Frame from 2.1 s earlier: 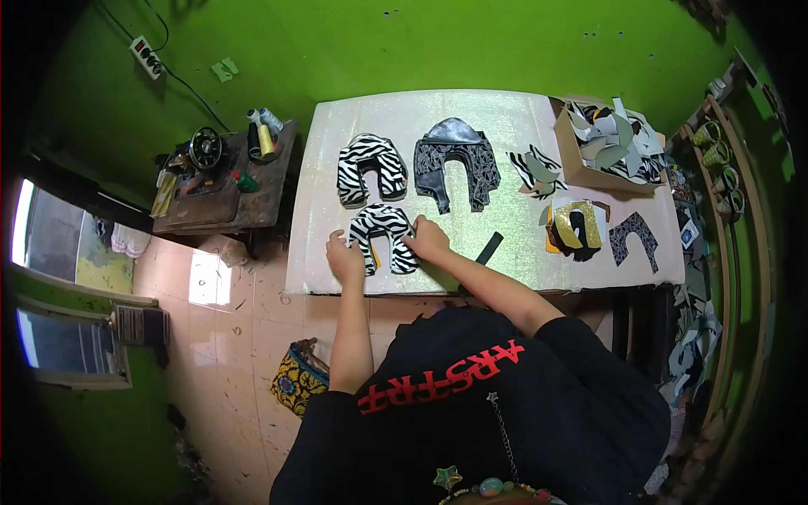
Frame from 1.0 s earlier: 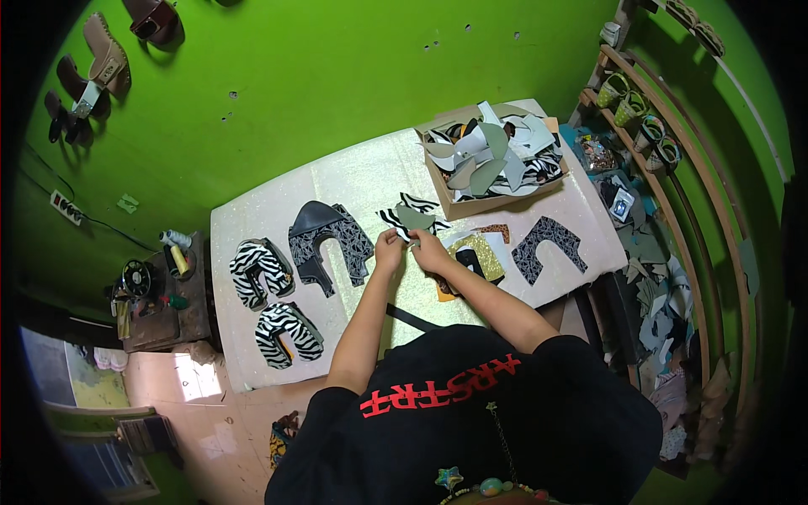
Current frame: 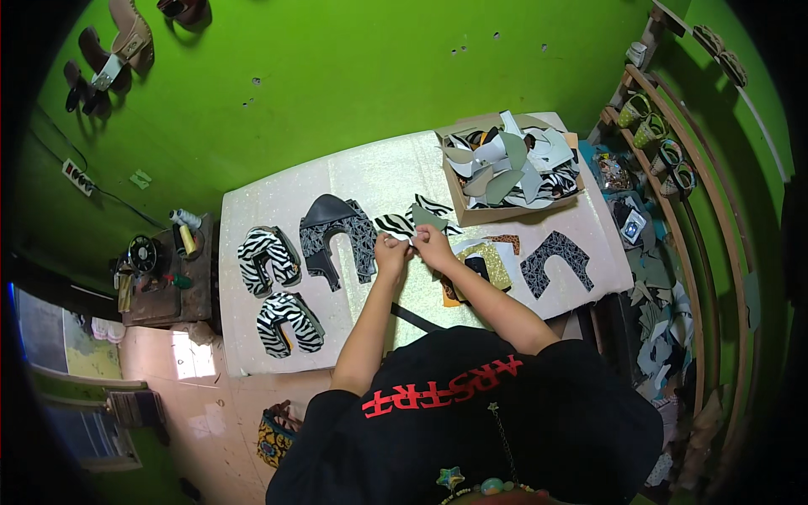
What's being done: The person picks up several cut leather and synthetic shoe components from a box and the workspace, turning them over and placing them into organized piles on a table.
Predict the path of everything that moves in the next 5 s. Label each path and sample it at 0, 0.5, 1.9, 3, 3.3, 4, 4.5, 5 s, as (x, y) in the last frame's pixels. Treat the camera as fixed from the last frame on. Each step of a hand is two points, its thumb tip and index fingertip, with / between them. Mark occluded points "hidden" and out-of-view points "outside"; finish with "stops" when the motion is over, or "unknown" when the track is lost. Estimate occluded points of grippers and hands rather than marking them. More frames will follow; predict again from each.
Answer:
zebra-print toe piece: (395, 226) (334, 261) (283, 305) stops
grey U-shaped upper: hidden hidden hidden hidden (526, 175) (517, 170) (511, 147) (486, 209)
left hand: (408, 240)/(394, 232) (326, 267)/(324, 266) (273, 316)/(265, 312) (414, 233)/(415, 228) (445, 217)/(444, 211) (488, 188)/(486, 180) (474, 144)/(472, 147) (485, 189)/(473, 177)
right hand: (412, 239)/(417, 228) (357, 266)/(360, 261) (300, 301)/(308, 297) (486, 190)/(490, 186) (525, 185)/(539, 172) (541, 165)/(547, 168) (540, 163)/(552, 154) (491, 207)/(487, 200)

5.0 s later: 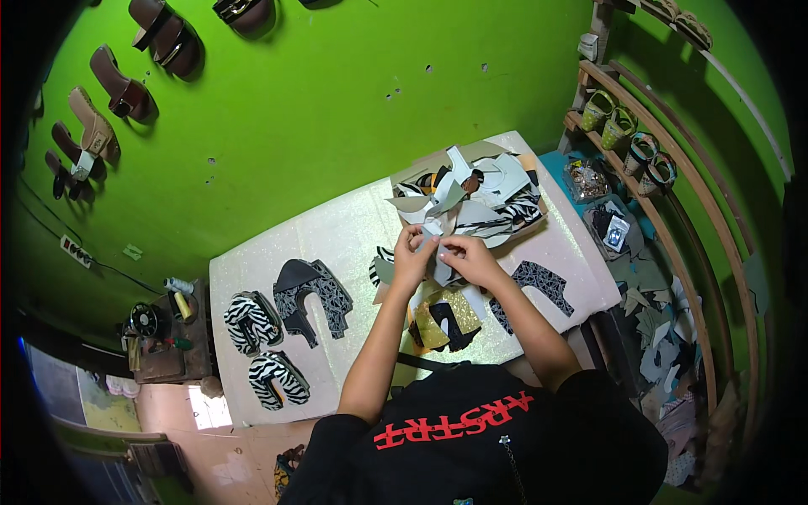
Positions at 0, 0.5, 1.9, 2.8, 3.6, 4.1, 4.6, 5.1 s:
grey U-shaped upper: (439, 256) (424, 271) (432, 310) (451, 290) (440, 291) stops
dark web-patterned U-shaped upper: (529, 275) (529, 275) (529, 275) (529, 275) (524, 279) (530, 280) (464, 257) (310, 280)
olive-green half-round piece: hidden (464, 273) (464, 273) (483, 271) (442, 228) stops
left hand: (436, 236)/(424, 224) (415, 247)/(411, 249) (422, 288)/(417, 292) (430, 302)/(430, 291) (469, 304)/(471, 298) (507, 310)/(497, 283) (435, 293)/(428, 290) (295, 311)/(283, 302)
right hand: (443, 254)/(440, 247) (480, 223)/(482, 217) (489, 250)/(489, 240) (489, 268)/(491, 267) (525, 279)/(535, 263) (545, 282)/(550, 276) (494, 256)/(496, 248) (343, 279)/(348, 277)

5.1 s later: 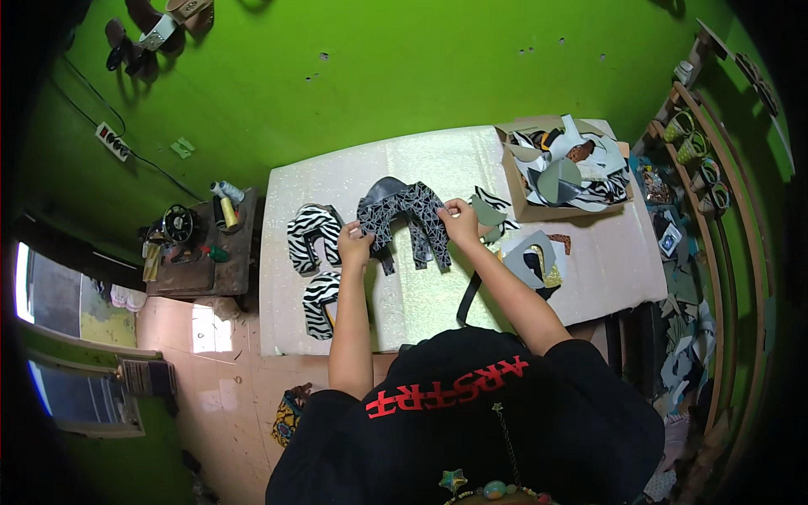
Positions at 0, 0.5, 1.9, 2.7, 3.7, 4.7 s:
black leather toe cap: hidden hidden (563, 190) (485, 177) (390, 193) (388, 193)
left hand: (374, 234)/(361, 223) (365, 228)/(355, 213) (508, 226)/(500, 199) (459, 205)/(459, 205) (367, 210)/(363, 208) (443, 213)/(437, 201)
right hand: (437, 210)/(442, 209) (429, 215)/(437, 216) (566, 196)/(571, 184) (468, 197)/(472, 200) (417, 199)/(422, 199) (540, 164)/(547, 149)

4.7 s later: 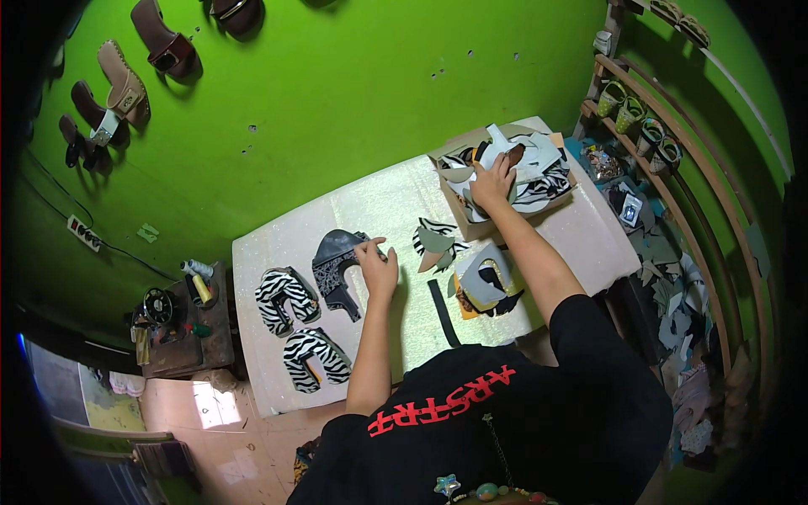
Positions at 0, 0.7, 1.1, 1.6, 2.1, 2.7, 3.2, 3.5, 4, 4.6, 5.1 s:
dark web-patterned U-shaped upper: (499, 143) (506, 139) (519, 151) (507, 196) (511, 176) (441, 203) (395, 232) (391, 245) (475, 239) (569, 240) (569, 240)
grey U-shaped upper: (515, 154) (548, 106) (554, 96) (539, 134) (535, 151) (549, 150) (492, 249) (494, 272) (502, 260) (502, 260) hidden
left hand: (391, 251)/(384, 241) (479, 209)/(473, 199) (489, 199)/(475, 185) (482, 174)/(510, 174) (520, 193)/(483, 178) (435, 217)/(416, 197) (376, 236)/(374, 229) (376, 245)/(374, 241) (458, 243)/(458, 236) (486, 291)/(470, 257) (489, 283)/(492, 265)
right hand: (476, 180)/(480, 163) (547, 117)/(549, 110) (553, 107)/(555, 99) (539, 143)/(541, 135) (527, 154)/(529, 147) (555, 153)/(551, 140) (501, 241)/(493, 231) (520, 265)/(519, 258) (504, 244)/(501, 232) (580, 240)/(587, 227) (507, 288)/(497, 252)

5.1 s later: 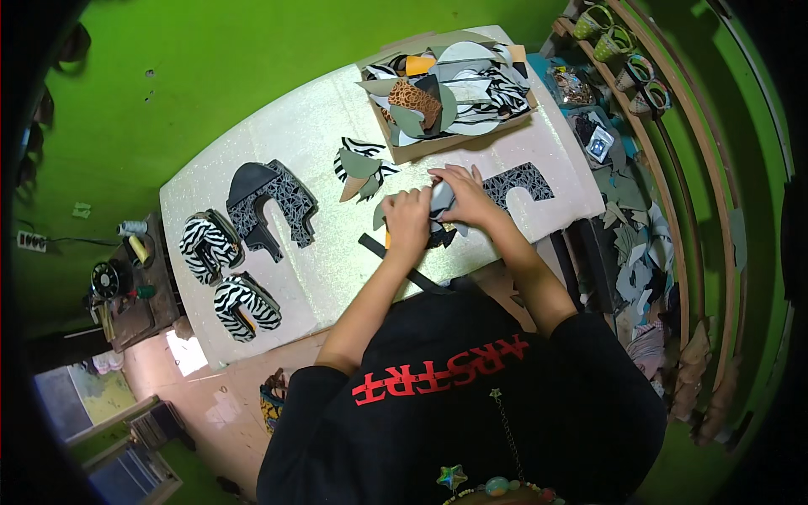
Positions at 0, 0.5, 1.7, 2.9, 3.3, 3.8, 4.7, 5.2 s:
brown leopard-print upper: (414, 100) (414, 100) (414, 100) (411, 99) (412, 79) (416, 84) (404, 127) (434, 193)
olive-green half-round piece: hidden hidden (441, 107) (434, 93) (442, 72) (466, 66) (451, 99) (492, 172)
left hand: (424, 214)/(426, 195) (415, 234)/(405, 200) (338, 176)/(319, 171) (379, 168)/(369, 170) (432, 128)/(414, 97) (386, 93)/(386, 95) (385, 157)/(371, 149) (422, 191)/(414, 185)
right hand: (445, 221)/(434, 178) (449, 220)/(450, 204) (435, 207)/(433, 185) (430, 107)/(440, 90) (421, 92)/(438, 73) (450, 76)/(447, 76) (444, 113)/(440, 118) (486, 183)/(484, 188)

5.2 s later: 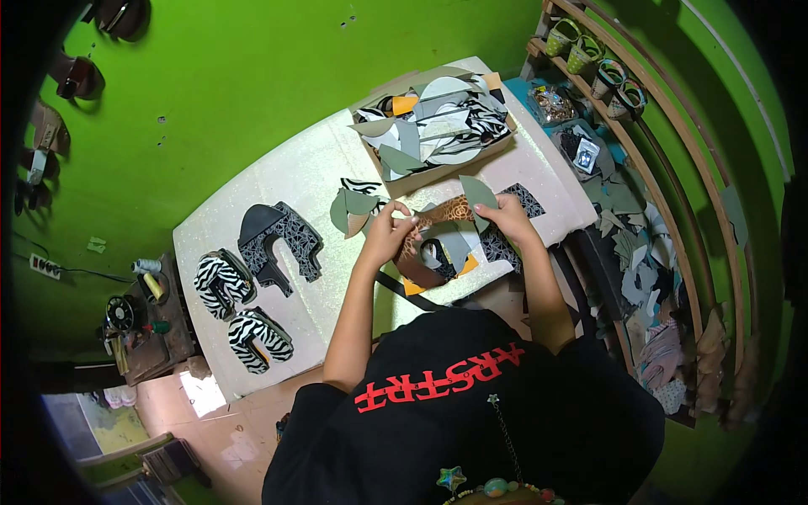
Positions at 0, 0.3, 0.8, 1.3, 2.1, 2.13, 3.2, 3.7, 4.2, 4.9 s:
brown leopard-print upper: (427, 221) (438, 239) (439, 241) (440, 244) (431, 239) stops
olive-green half-round piece: (478, 196) (479, 220) (443, 163) (394, 149) hidden hidden hidden hidden hidden hidden
left hand: (415, 220)/(408, 216) (411, 238)/(408, 225) (423, 259)/(415, 251) (421, 258)/(415, 257) (389, 190)/(385, 183) (387, 189)/(386, 185) (365, 140)/(364, 143) (380, 157)/(378, 150) (388, 182)/(397, 170) (387, 168)/(384, 162)
right hand: (474, 207)/(474, 212) (477, 230)/(480, 231) (447, 169)/(447, 160) (385, 152)/(380, 119) (400, 151)/(381, 121) (401, 160)/(377, 132) (416, 165)/(388, 129) (411, 114)/(416, 115) (412, 123)/(414, 114) (420, 140)/(418, 126)

